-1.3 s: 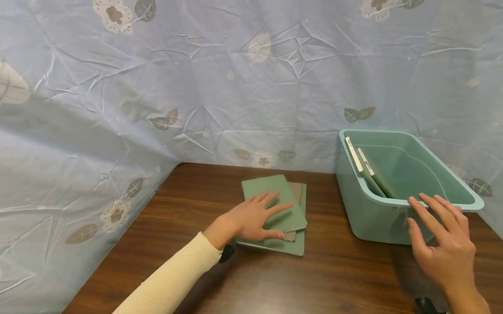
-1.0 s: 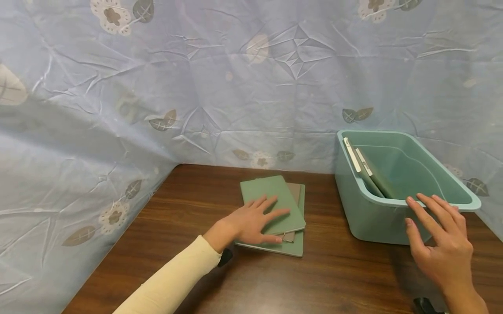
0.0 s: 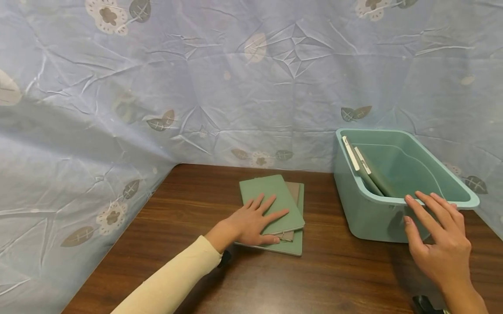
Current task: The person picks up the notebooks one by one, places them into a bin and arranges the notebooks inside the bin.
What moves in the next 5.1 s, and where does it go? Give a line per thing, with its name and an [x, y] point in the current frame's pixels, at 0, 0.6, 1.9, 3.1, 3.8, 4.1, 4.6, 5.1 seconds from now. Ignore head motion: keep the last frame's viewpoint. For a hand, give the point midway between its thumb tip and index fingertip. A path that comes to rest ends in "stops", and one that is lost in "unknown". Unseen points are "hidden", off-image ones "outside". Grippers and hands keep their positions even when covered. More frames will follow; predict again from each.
small green notebook: [271, 201] [271, 201] [271, 201] [271, 197] [272, 178] [270, 170] [274, 154] [279, 140]

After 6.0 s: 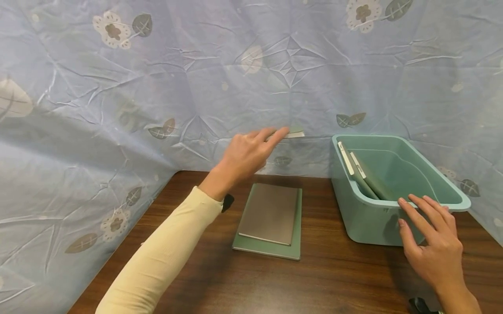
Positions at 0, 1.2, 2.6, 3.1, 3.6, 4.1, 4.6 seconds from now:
small green notebook: [283, 134] [327, 134] [356, 157] [360, 163] [373, 177] stops
left hand: [267, 136] [310, 136] [337, 151] [320, 145] [327, 151] unknown

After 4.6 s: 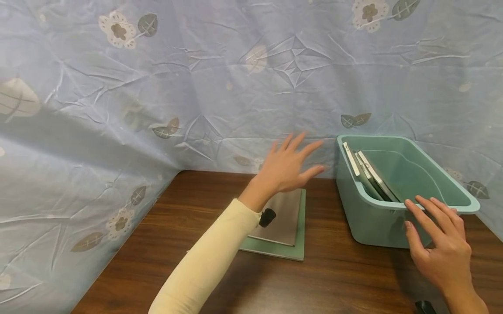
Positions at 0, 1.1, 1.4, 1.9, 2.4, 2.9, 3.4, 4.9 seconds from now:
left hand: [313, 154] [288, 187] [286, 192] [287, 201] [289, 207] [289, 210] unknown

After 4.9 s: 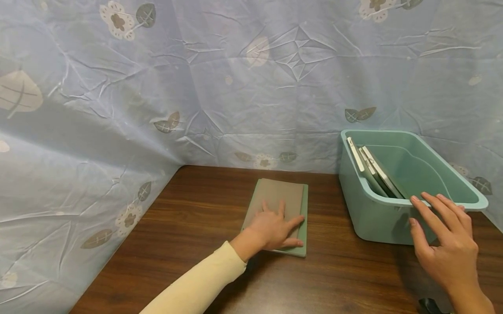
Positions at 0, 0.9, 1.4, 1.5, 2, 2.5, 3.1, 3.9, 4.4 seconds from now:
brown notebook: [277, 206] [276, 205] [275, 204] [275, 203] [274, 200] [267, 189] [266, 167] [273, 148] [284, 142]
left hand: [293, 225] [287, 228] [282, 214] [280, 212] [275, 212] [266, 199] [262, 171] [267, 148] [274, 142]

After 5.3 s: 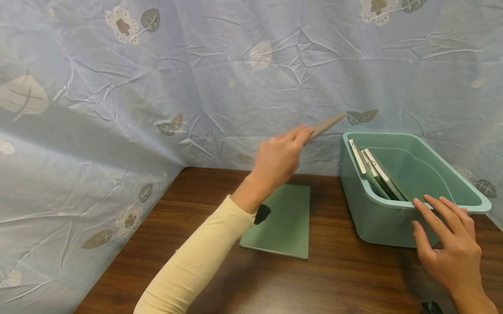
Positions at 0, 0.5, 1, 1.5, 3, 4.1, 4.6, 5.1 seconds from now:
brown notebook: [309, 134] [329, 131] [349, 132] [370, 140] [377, 160] [392, 173] stops
left hand: [296, 136] [313, 133] [332, 134] [355, 140] [356, 163] [368, 155] [349, 161] [323, 175]

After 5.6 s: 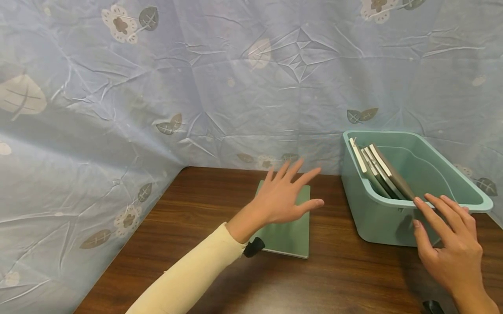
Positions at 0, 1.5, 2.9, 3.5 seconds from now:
left hand: [311, 184] [305, 237] [275, 222] [264, 215]

